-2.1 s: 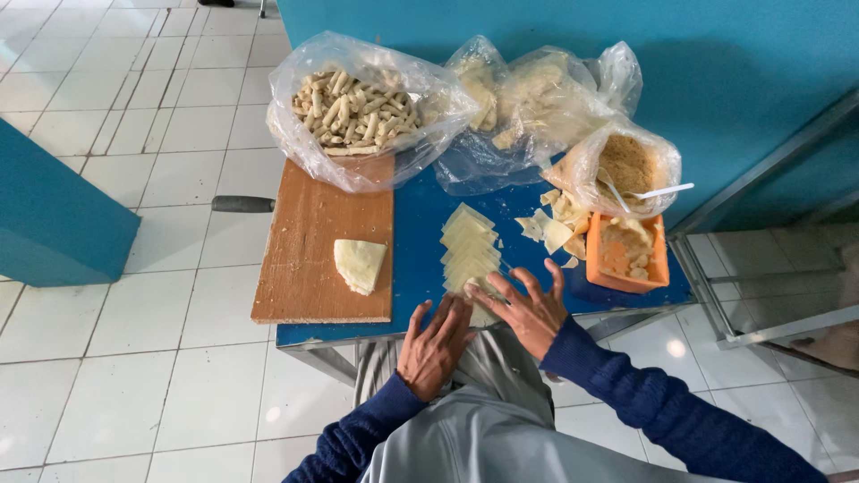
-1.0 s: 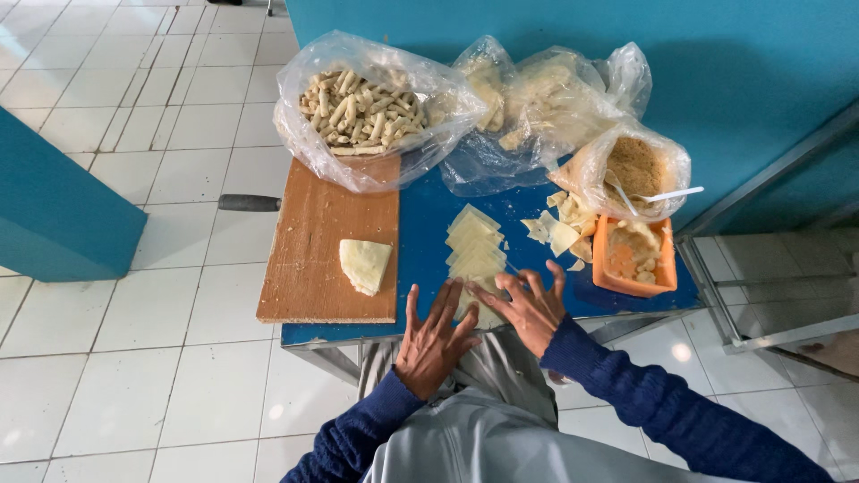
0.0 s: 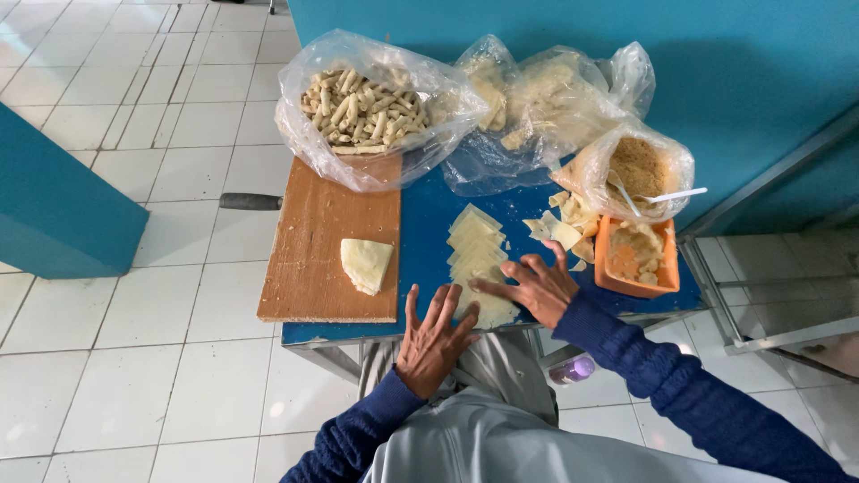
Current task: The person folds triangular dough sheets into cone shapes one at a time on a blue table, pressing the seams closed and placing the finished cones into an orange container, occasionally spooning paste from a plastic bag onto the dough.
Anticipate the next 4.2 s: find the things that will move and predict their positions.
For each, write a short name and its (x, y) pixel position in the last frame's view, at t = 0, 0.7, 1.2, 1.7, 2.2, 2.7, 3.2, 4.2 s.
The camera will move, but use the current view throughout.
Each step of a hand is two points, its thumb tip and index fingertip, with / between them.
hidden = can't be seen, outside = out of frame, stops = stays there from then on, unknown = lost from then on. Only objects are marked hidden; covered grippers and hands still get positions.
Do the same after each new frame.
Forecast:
left hand: (474, 336)/(476, 305) (481, 334)/(472, 306) (477, 307)/(465, 269) (472, 298)/(464, 269) (478, 297)/(463, 269) (482, 295)/(464, 268) stops
right hand: (521, 281)/(473, 285) (540, 264)/(502, 241) (513, 274)/(482, 254) (510, 275)/(476, 260) (515, 256)/(477, 233) (503, 247)/(459, 226) (520, 238)/(471, 229) (541, 224)/(520, 207)

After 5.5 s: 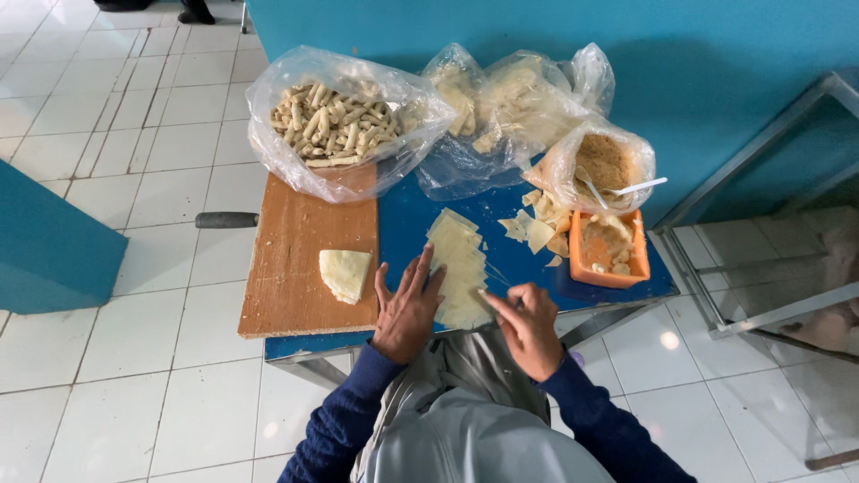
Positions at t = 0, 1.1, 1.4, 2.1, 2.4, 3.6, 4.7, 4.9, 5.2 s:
white plastic spoon: (591, 186) (590, 189) (594, 189) (586, 159) (626, 159) (619, 179) (532, 267) (500, 301) (487, 307)
left hand: (439, 298)/(442, 269) (454, 317)/(444, 310) (454, 318)/(446, 313) (450, 318)/(441, 311) (449, 318)/(442, 312) (450, 320)/(447, 307) (451, 322)/(445, 306) stops
right hand: (503, 321)/(485, 289) (599, 205)/(605, 195) (603, 200)/(606, 186) (599, 159)/(589, 148) (636, 160)/(638, 158) (632, 193)/(630, 192) (567, 282)/(554, 268) (534, 307)/(523, 298) (527, 315)/(509, 304)

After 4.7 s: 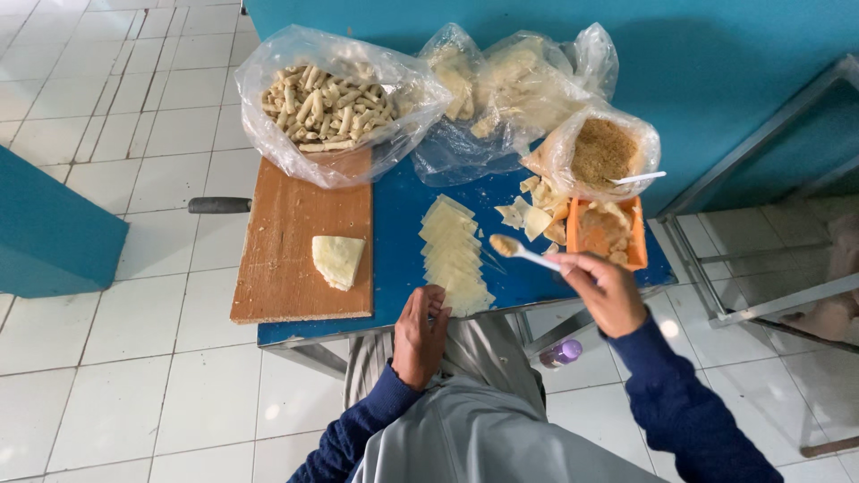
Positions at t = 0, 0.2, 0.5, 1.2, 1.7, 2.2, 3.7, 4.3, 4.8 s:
white plastic spoon: (529, 255) (496, 289) (483, 294) (502, 286) (605, 170) stops
thin dough wrapper: (466, 297) (466, 297) (466, 297) (466, 297) (468, 295) (466, 295) (463, 286) (462, 284) (459, 269)
left hand: (448, 309)/(441, 293) (447, 308)/(439, 293) (445, 304)/(438, 290) (462, 316)/(451, 292) (455, 308)/(450, 293) (453, 304)/(449, 290) (458, 294)/(458, 291) (456, 294)/(455, 281) (467, 327)/(461, 296)
right hand: (565, 270)/(552, 256) (531, 295)/(520, 286) (524, 303)/(506, 292) (553, 302)/(530, 290) (604, 184)/(607, 172) (483, 312)/(490, 289) (470, 289)/(469, 284) (477, 295)/(468, 278) (488, 271)/(452, 245)

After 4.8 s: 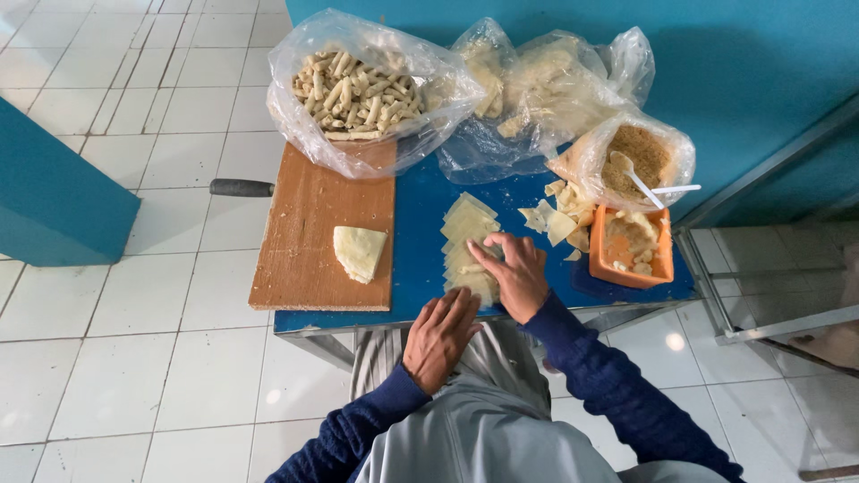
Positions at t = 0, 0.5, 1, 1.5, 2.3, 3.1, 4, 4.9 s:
white plastic spoon: (638, 181) (638, 181) (636, 180) (631, 180) (640, 193) (642, 196) (519, 271) (492, 291)
thin dough wrapper: (474, 268) (446, 162) hidden hidden hidden hidden hidden hidden
left hand: (479, 328)/(475, 295) (480, 325)/(477, 294) (476, 326)/(475, 294) (472, 326)/(473, 294) (471, 324)/(472, 295) (467, 321)/(470, 298) (455, 304)/(440, 298) (454, 301)/(448, 299)
right hand: (503, 272)/(468, 244) (462, 161)/(457, 126) (646, 175)/(659, 174) (640, 200)/(648, 194) (665, 211)/(663, 204) (662, 209)/(661, 201) (560, 285)/(546, 276) (541, 304)/(526, 290)

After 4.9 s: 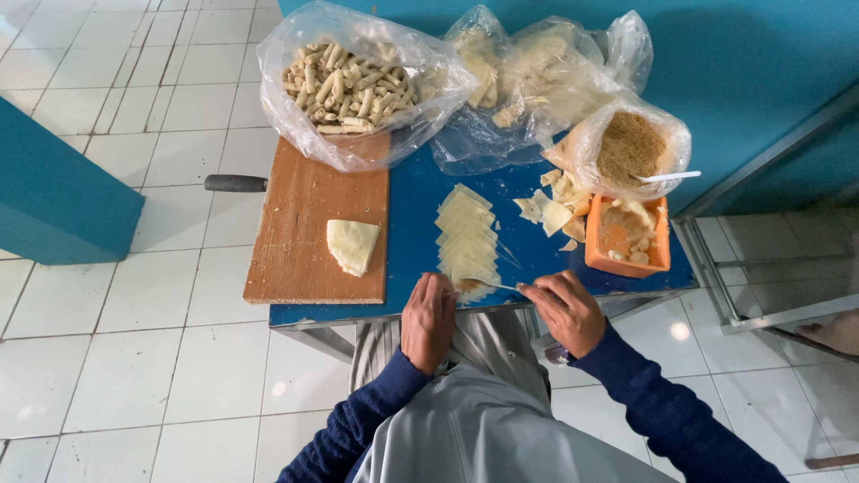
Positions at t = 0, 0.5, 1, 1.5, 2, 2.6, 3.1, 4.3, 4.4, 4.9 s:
white plastic spoon: (489, 283) (569, 220) (626, 173) stops
thin dough wrapper: (472, 283) (474, 282) (473, 281) (473, 280) (471, 283) (469, 280) (465, 283) (459, 255) (460, 251) (402, 120)
left hand: (452, 293)/(445, 291) (457, 295)/(453, 284) (455, 291)/(454, 280) (451, 287)/(452, 275) (451, 290)/(455, 279) (458, 297)/(464, 288) (462, 292)/(459, 280) (470, 313)/(466, 279) (471, 312)/(467, 280) (476, 312)/(477, 279)
right hand: (539, 295)/(524, 282) (605, 251)/(600, 236) (580, 226)/(572, 213) (508, 291)/(506, 277) (497, 281)/(491, 274) (480, 276)/(478, 273) (476, 282)/(477, 275) (486, 257)/(459, 235) (487, 251)/(455, 227) (454, 133)/(449, 97)

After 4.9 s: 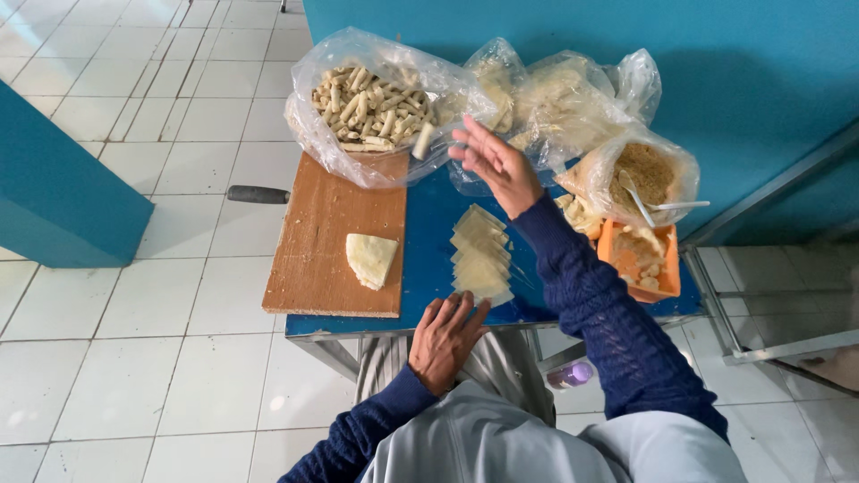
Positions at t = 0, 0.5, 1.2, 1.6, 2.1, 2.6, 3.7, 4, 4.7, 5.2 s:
white plastic spoon: (638, 201) (638, 201) (635, 203) (643, 199) (645, 207) (519, 279) (665, 193) (646, 192) stops
left hand: (485, 330)/(486, 298) (483, 323)/(478, 286) (480, 319)/(479, 294) (463, 302)/(453, 289) (459, 300)/(446, 292) (457, 300)/(446, 294) (468, 307)/(469, 287) (465, 292)/(463, 279) (472, 308)/(470, 292) (467, 288)/(470, 285)
right hand: (471, 156)/(467, 121) (488, 268)/(495, 275) (648, 213)/(666, 205) (661, 214)/(659, 208) (671, 226)/(668, 218) (552, 293)/(545, 283) (682, 219)/(682, 207) (567, 280)/(551, 271) (491, 296)/(490, 287) (489, 287)/(487, 283)

